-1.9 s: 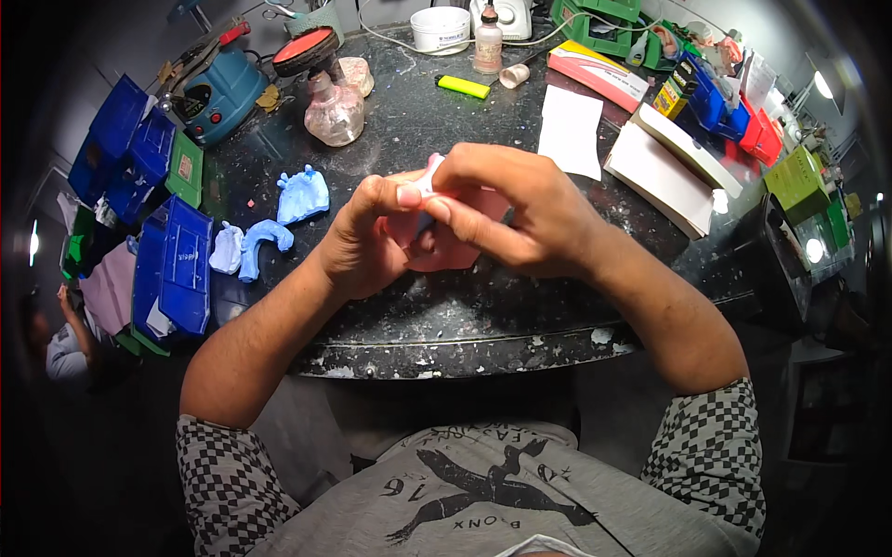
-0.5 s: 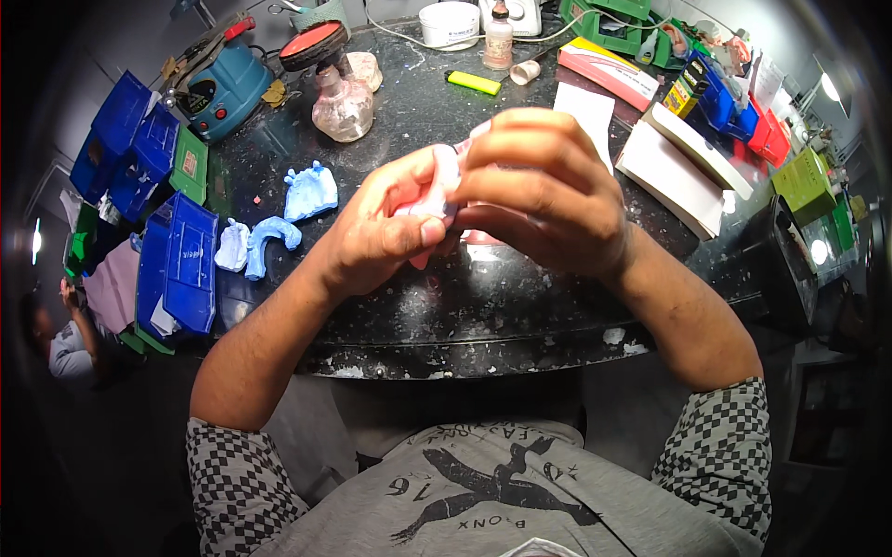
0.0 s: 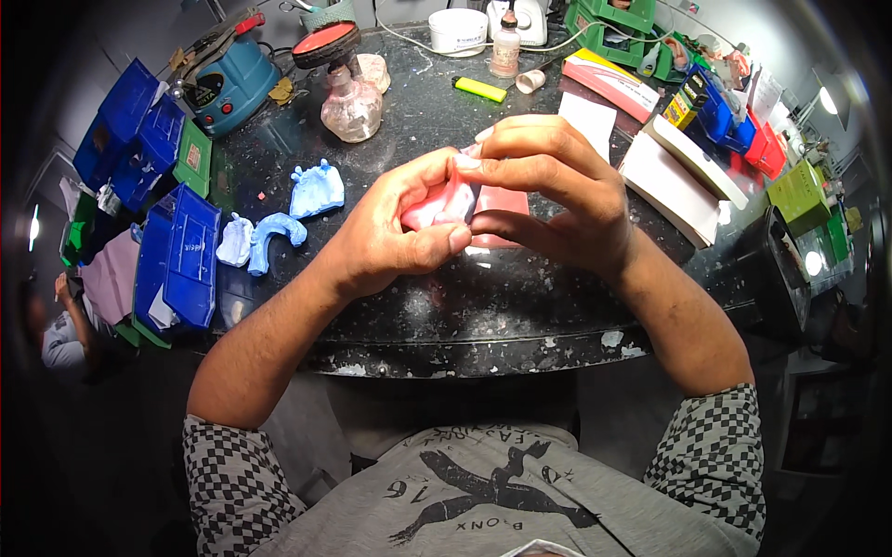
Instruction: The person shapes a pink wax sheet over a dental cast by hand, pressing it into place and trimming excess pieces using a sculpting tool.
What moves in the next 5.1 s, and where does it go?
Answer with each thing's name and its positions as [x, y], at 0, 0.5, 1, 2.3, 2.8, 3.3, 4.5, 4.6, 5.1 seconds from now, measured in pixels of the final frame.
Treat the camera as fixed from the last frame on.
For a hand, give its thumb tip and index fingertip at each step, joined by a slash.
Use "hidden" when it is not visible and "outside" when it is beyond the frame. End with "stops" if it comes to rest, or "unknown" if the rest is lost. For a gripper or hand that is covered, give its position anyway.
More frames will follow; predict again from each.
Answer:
dental cast covered in pink wax: [442, 203] [446, 199] [451, 186] [462, 180] [455, 183] [475, 183] [438, 145] [437, 146] [438, 175]
left hand: [479, 235]/[487, 171] [472, 234]/[450, 188] [429, 140]/[475, 159] [446, 193]/[459, 171] [458, 203]/[446, 164] [453, 196]/[433, 107] [439, 151]/[424, 96] [443, 153]/[428, 94] [442, 174]/[426, 125]
right hand: [478, 222]/[474, 168] [483, 158]/[469, 152] [495, 133]/[479, 156] [487, 196]/[493, 151] [487, 186]/[480, 139] [477, 213]/[520, 72] [482, 174]/[481, 124] [483, 175]/[482, 125] [487, 187]/[497, 141]

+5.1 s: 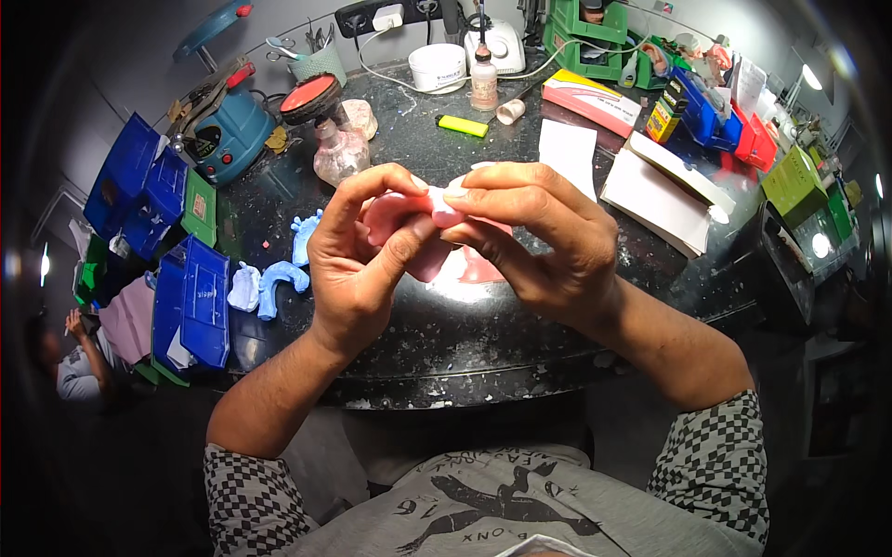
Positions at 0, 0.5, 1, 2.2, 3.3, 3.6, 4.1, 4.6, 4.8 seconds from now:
dental cast covered in pink wax: [415, 227] [418, 242] [434, 178] [380, 200] [376, 201] [388, 204] [412, 228] stops
large pink wax sheet: [482, 259] [482, 259] [482, 259] [511, 179] [509, 165] stops
narrow pink wax strip: hidden hidden hidden [465, 213] [462, 189] [493, 195] [525, 220] [478, 175] [464, 183]
left hand: [422, 224]/[402, 180] [433, 243]/[425, 210] [429, 208]/[424, 160] [381, 187]/[390, 175] [368, 176]/[389, 169] [382, 177]/[404, 180] [405, 193]/[433, 201] stops
right hand: [461, 234]/[462, 194] [459, 242]/[464, 207] [474, 191]/[486, 164] [508, 157]/[497, 133] [497, 197]/[501, 190] [499, 150]/[486, 152] [483, 207]/[461, 163] [494, 186]/[472, 160] [476, 182]/[455, 166]

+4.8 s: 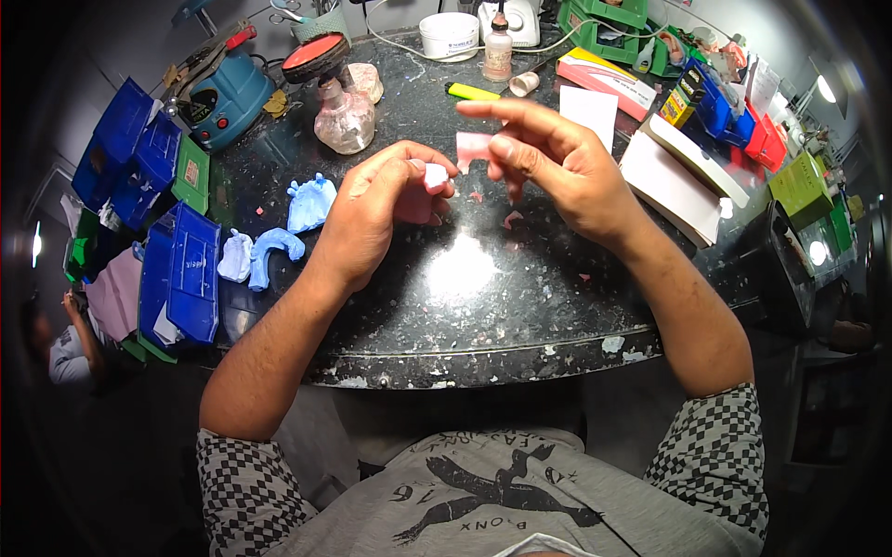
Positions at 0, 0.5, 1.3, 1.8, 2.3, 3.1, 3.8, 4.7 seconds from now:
dental cast covered in pink wax: [420, 194] [436, 206] [431, 211] [430, 219] [433, 219] [422, 205] [426, 196] [403, 184]
narrow pink wax strip: [481, 149] [482, 194] [492, 196] [461, 200] [475, 188] [480, 184] [471, 184] [484, 175]
left hand: [416, 159]/[449, 173] [445, 176]/[461, 191] [433, 167]/[458, 185] [429, 169]/[456, 191] [436, 177]/[461, 191] [457, 201]/[443, 185] [442, 185]/[440, 175] [453, 175]/[455, 168]
right hand: [494, 148]/[471, 131] [472, 180]/[458, 172] [474, 210]/[461, 183] [477, 212]/[455, 185] [486, 211]/[457, 192] [461, 198]/[460, 206] [471, 187]/[464, 198] [479, 169]/[474, 164]

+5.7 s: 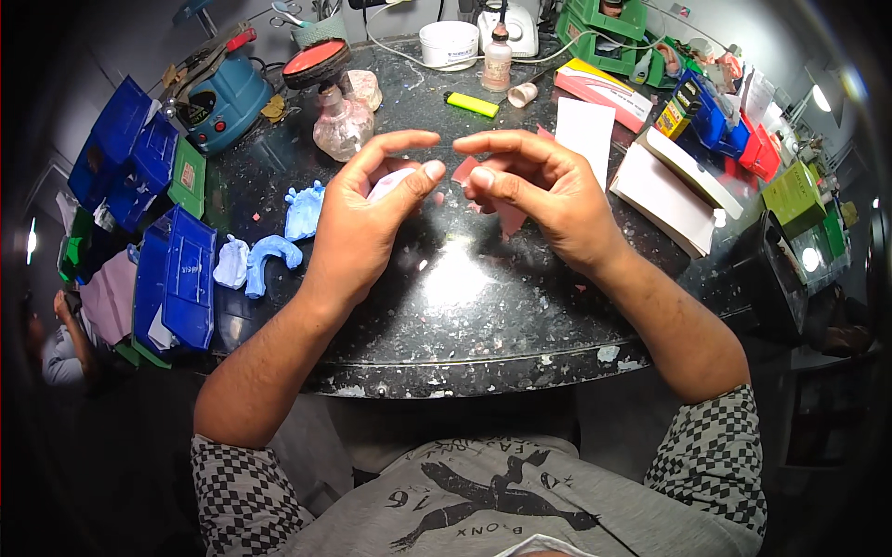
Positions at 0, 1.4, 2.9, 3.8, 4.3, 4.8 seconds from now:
dental cast covered in pink wax: [394, 185] [422, 212] [428, 215] [423, 218] [430, 238] [409, 230]
narrow pink wax strip: [491, 194] [497, 198] [504, 226] [496, 237] [498, 213] [501, 187]
left hand: [428, 154]/[440, 157] [456, 200]/[436, 160] [455, 213]/[437, 168] [448, 204]/[425, 177] [421, 194]/[431, 191] [409, 179]/[435, 178]
right hand: [485, 172]/[465, 162] [468, 206]/[462, 190] [464, 205]/[462, 195] [460, 211]/[464, 228] [455, 221]/[463, 248] [483, 191]/[474, 157]

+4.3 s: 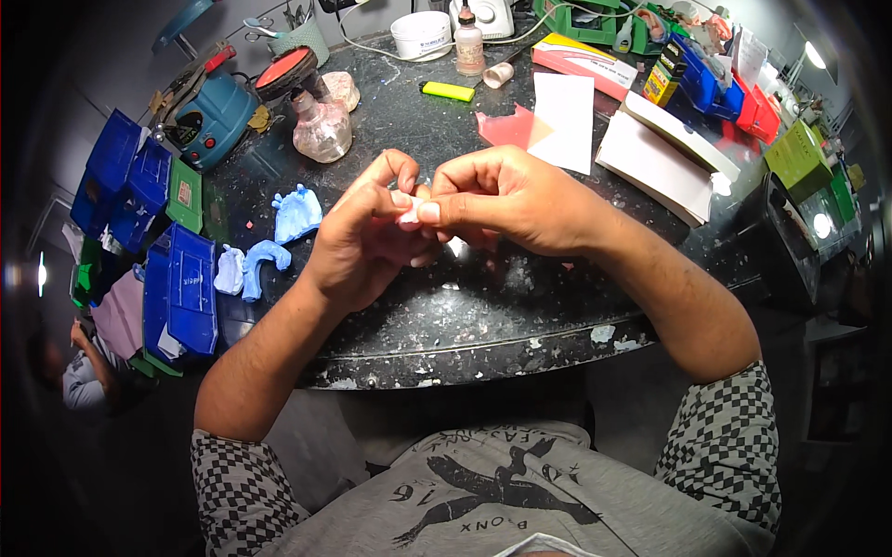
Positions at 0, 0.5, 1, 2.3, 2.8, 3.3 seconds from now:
dental cast covered in pink wax: [404, 227] [382, 221] [398, 217] [397, 216] [405, 226] [406, 227]
narrow pink wax strip: [474, 196] [476, 169] stops
left hand: [391, 184]/[404, 181] [377, 171]/[403, 167] [391, 184]/[402, 162] [400, 186]/[413, 142] [414, 196]/[435, 145] [416, 202]/[430, 145]
right hand: [425, 207]/[440, 234] [451, 175]/[436, 142] [435, 210]/[433, 191] [445, 175]/[438, 172] [436, 207]/[437, 193] [431, 209]/[433, 193]

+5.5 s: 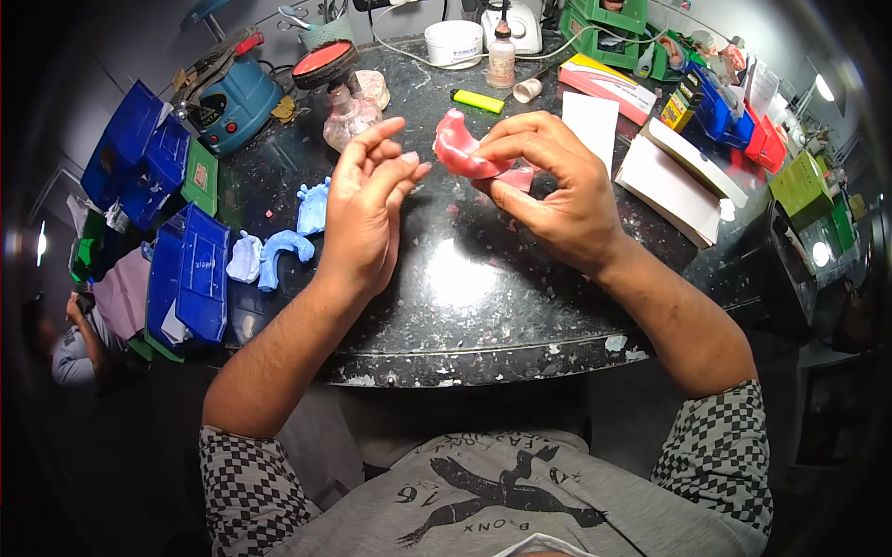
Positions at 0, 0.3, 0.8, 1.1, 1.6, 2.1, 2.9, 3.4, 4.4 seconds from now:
dental cast covered in pink wax: [466, 150] [472, 149] [463, 153] [487, 186] [483, 201] [471, 206] [468, 200] [454, 196] [455, 182]
left hand: [400, 153]/[409, 124] [409, 151]/[405, 128] [445, 156]/[474, 145] [467, 198]/[486, 158] [455, 213]/[492, 171] [456, 223]/[482, 158] [450, 187]/[470, 158] [449, 176]/[459, 166] [479, 205]/[477, 169]
right hand: [502, 184]/[482, 157] [502, 183]/[487, 156] [489, 182]/[495, 142] [501, 166]/[500, 124] [501, 176]/[503, 145] [498, 197]/[490, 156] [487, 200]/[485, 174] [477, 199]/[479, 174] [485, 185]/[487, 160]

